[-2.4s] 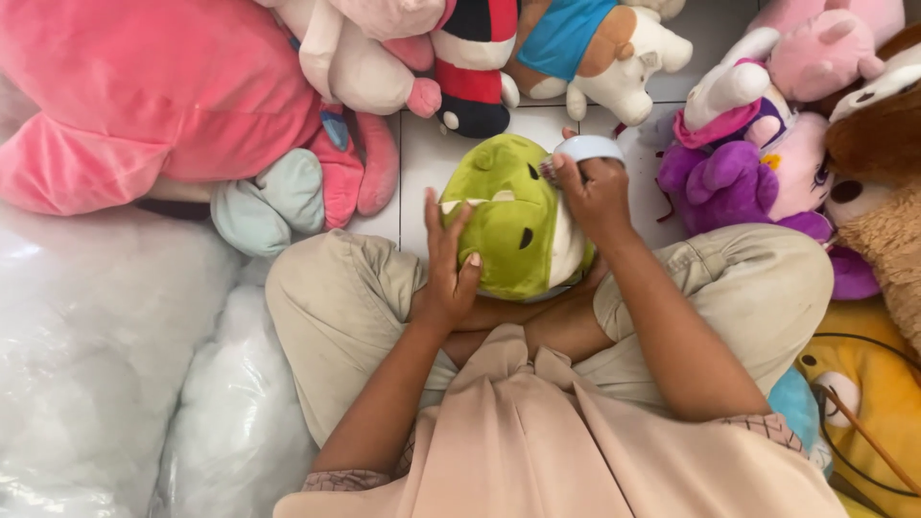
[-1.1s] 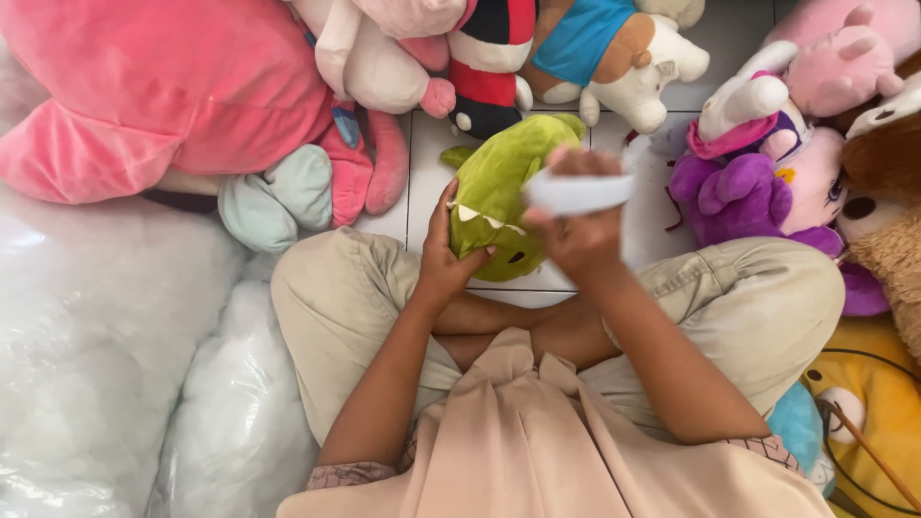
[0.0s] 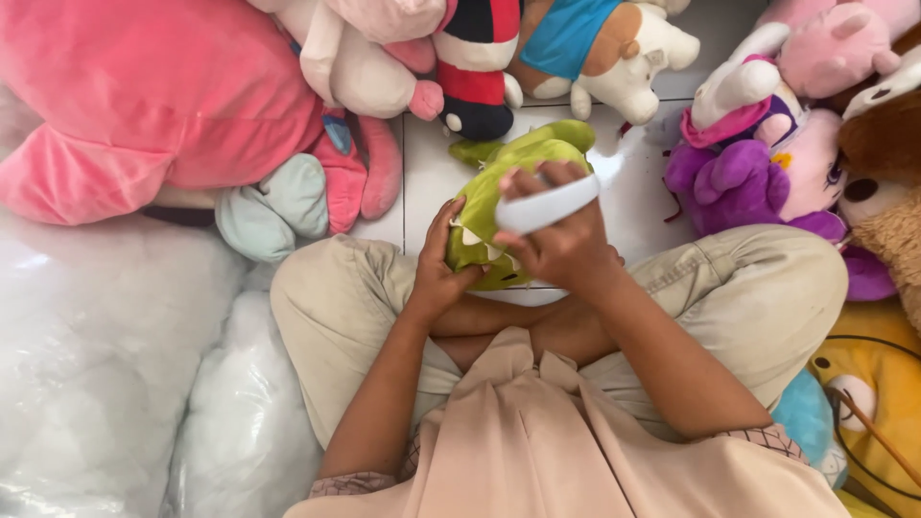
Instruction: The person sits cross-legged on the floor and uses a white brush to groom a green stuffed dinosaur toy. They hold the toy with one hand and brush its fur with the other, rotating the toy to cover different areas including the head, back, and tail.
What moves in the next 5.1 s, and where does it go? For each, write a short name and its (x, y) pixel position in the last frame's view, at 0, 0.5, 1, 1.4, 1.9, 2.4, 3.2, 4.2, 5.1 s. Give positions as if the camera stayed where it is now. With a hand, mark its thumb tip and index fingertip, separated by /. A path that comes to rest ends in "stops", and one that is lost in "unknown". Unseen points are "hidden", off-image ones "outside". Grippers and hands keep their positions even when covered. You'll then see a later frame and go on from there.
green plush dinosaur: (507, 204) (495, 200) (495, 199) (501, 197) (499, 200) (493, 194) (491, 189) (499, 194) (490, 203)
white handled brush: (547, 206) (544, 196) (567, 162) (521, 201) (533, 182) (556, 163) (500, 264) (482, 250) (526, 205)
left hand: (487, 266)/(459, 199) (471, 258)/(440, 186) (470, 254)/(440, 183) (476, 255)/(448, 188) (482, 255)/(452, 190) (471, 250)/(435, 181) (449, 249)/(409, 178) (450, 228)/(447, 225) (441, 225)/(441, 222)
right hand: (485, 238)/(501, 187) (488, 223)/(499, 174) (513, 181)/(533, 136) (461, 229)/(477, 178) (478, 209)/(496, 154) (508, 183)/(525, 144) (447, 303)/(455, 258) (428, 280)/(438, 224) (476, 225)/(498, 176)

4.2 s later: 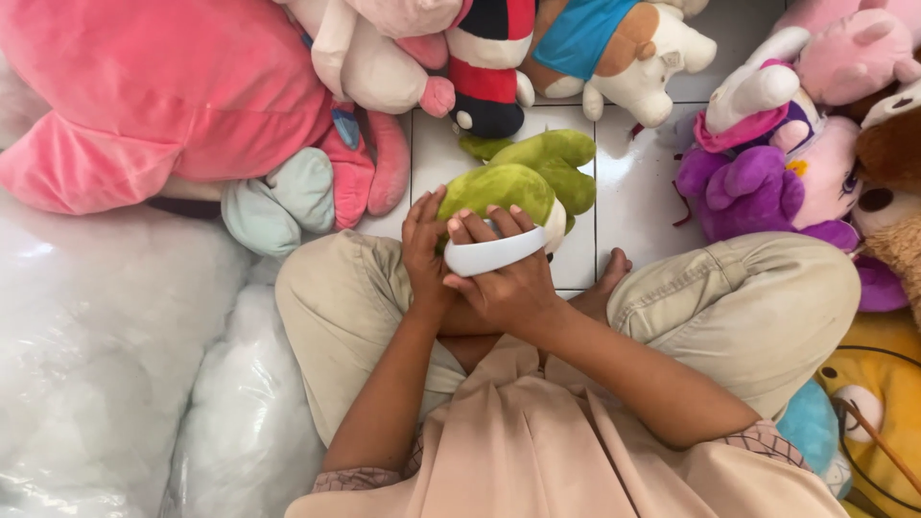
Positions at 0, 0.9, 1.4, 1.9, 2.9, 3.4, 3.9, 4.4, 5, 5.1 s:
green plush dinosaur: (512, 194) (503, 204) (494, 202) (509, 205) (501, 208) (508, 213) (510, 214) (513, 207) (513, 198) (512, 198)
white handled brush: (495, 252) (541, 208) (541, 214) (609, 156) (554, 179) (554, 168) (580, 136) (578, 159) (626, 145) (603, 158)
left hand: (461, 228)/(459, 225) (452, 225)/(452, 222) (439, 207)/(434, 204) (426, 214)/(429, 214) (497, 232)/(492, 203) (502, 247)/(500, 227) (508, 260)/(506, 240) (482, 237)/(478, 214) (470, 227)/(461, 200) (471, 227)/(462, 201)
right hand: (440, 281)/(451, 224) (489, 227)/(513, 177) (490, 220)/(515, 175) (602, 147)/(596, 145) (536, 188)/(531, 176) (531, 175)/(530, 167) (566, 155)/(561, 148) (556, 161)/(554, 154) (608, 148)/(610, 128) (587, 157)/(588, 146)

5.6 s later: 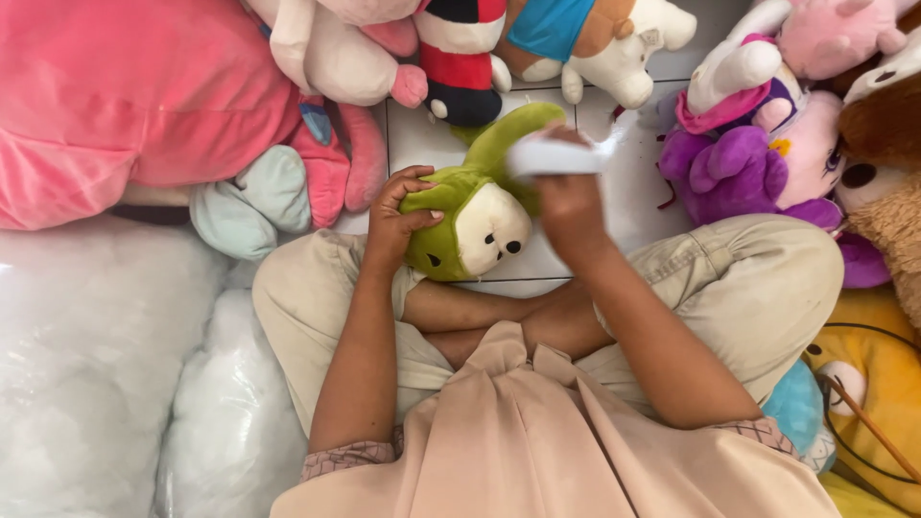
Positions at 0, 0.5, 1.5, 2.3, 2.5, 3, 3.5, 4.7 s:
white handled brush: (555, 158) (577, 145) (540, 164) (528, 182) (571, 136) (547, 155) (591, 141) (588, 136)
left hand: (443, 215)/(433, 189) (444, 201)/(434, 166) (486, 222)/(480, 200) (488, 211)/(481, 194) (487, 216)/(482, 198) (476, 210)/(470, 191) (467, 213)/(457, 195) (467, 208)/(460, 207)
right hand: (557, 152)/(557, 138) (561, 159)/(553, 137) (522, 170)/(519, 158) (507, 183)/(505, 166) (551, 143)/(552, 131) (526, 160)/(527, 145) (582, 166)/(583, 131) (572, 158)/(569, 124)

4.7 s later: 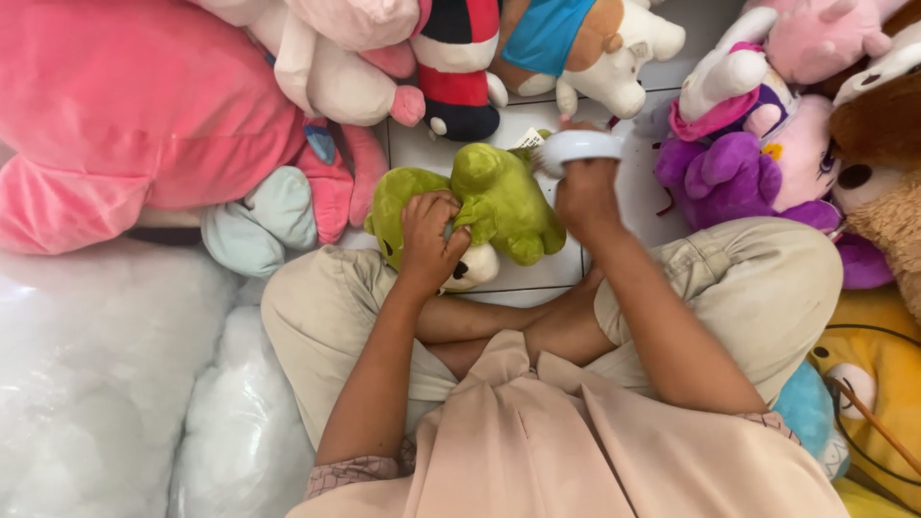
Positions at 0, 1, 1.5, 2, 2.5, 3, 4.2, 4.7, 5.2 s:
green plush dinosaur: (471, 210) (473, 217) (471, 214) (457, 202) (460, 202) (461, 207) (455, 197) stops
white handled brush: (578, 148) (547, 165) (519, 199) (521, 195) (515, 178) (534, 160) (521, 182) (508, 201) (508, 198)
left hand: (463, 222)/(457, 222) (477, 233)/(469, 231) (484, 230)/(475, 228) (445, 212)/(438, 213) (459, 216)/(451, 216) (460, 218)/(453, 219) (457, 204)/(444, 209) stops
right hand: (564, 170)/(559, 137) (527, 180)/(530, 158) (498, 199)/(487, 167) (491, 221)/(498, 165) (486, 203)/(494, 140) (493, 180)/(512, 152) (497, 203)/(499, 171) (469, 227)/(471, 177) (477, 225)/(478, 194)

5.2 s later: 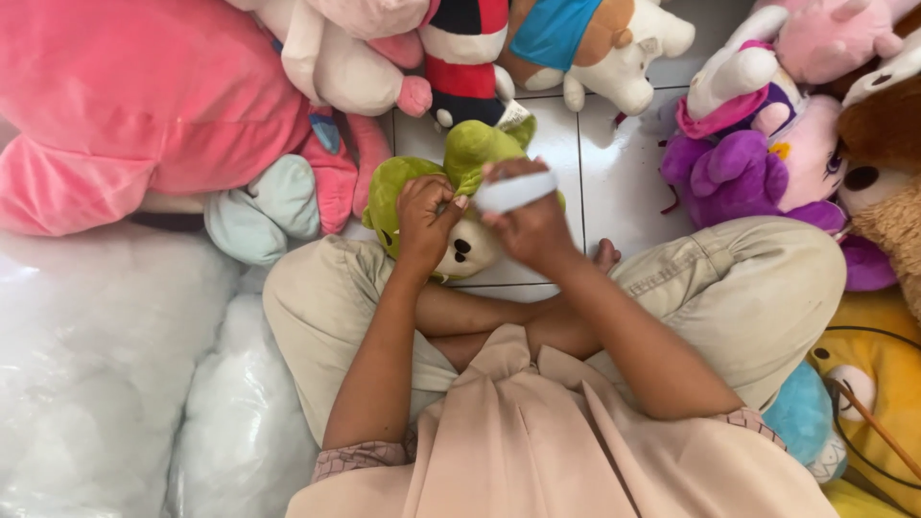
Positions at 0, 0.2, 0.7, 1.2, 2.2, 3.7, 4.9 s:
green plush dinosaur: (456, 191) (469, 193) (460, 185) (454, 174) (450, 172) (460, 179) (476, 184)
white handled brush: (515, 191) (574, 158) (565, 165) (582, 155) (584, 157) (556, 153) (565, 147)
left hand: (464, 190)/(452, 207) (471, 192)/(458, 201) (522, 212)/(504, 202) (483, 210)/(485, 195) (446, 214)/(451, 196) (477, 217)/(476, 209) (496, 237)/(496, 228)
right hand: (483, 218)/(485, 187) (550, 151)/(552, 163) (547, 150)/(546, 151) (547, 166)/(561, 131) (584, 151)/(571, 149) (528, 177)/(539, 139) (534, 169)/(542, 128)

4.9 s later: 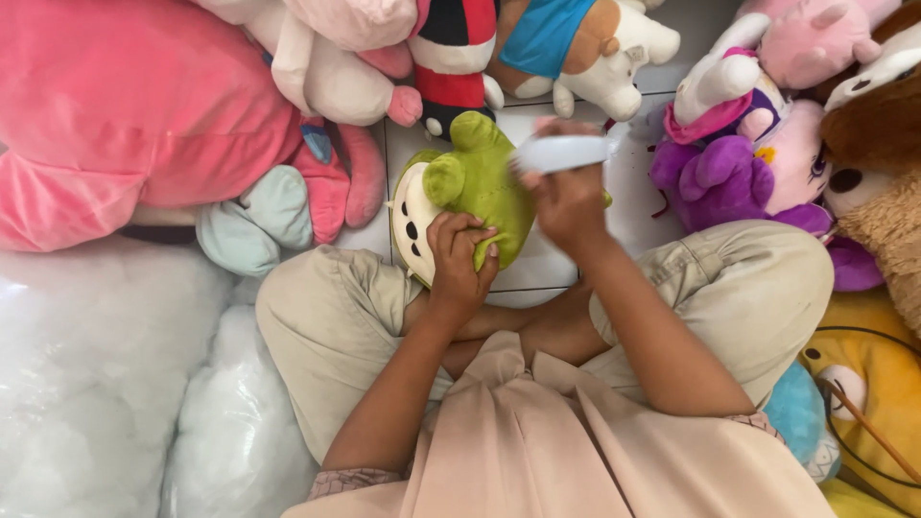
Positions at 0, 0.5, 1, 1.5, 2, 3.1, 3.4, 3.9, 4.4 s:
green plush dinosaur: (471, 191) (480, 190) (449, 182) (449, 185) (440, 178) (420, 180) (438, 184) (450, 173) (458, 174)
white handled brush: (558, 154) (596, 125) (586, 143) (584, 141) (527, 176) (493, 198) (515, 173) (526, 160) (559, 138)
left hand: (491, 243)/(491, 234) (490, 242)/(486, 234) (441, 221)/(442, 214) (441, 221)/(442, 211) (407, 196)/(423, 193) (359, 203)/(371, 192) (395, 193)/(404, 182) (429, 178)/(445, 188) (440, 195)/(458, 196)
right hand: (528, 176)/(536, 135) (566, 134)/(575, 120) (556, 148)/(566, 133) (565, 137)/(566, 142) (504, 199)/(517, 161) (482, 226)/(498, 168) (515, 180)/(503, 179) (504, 179)/(518, 134) (526, 154)/(552, 106)

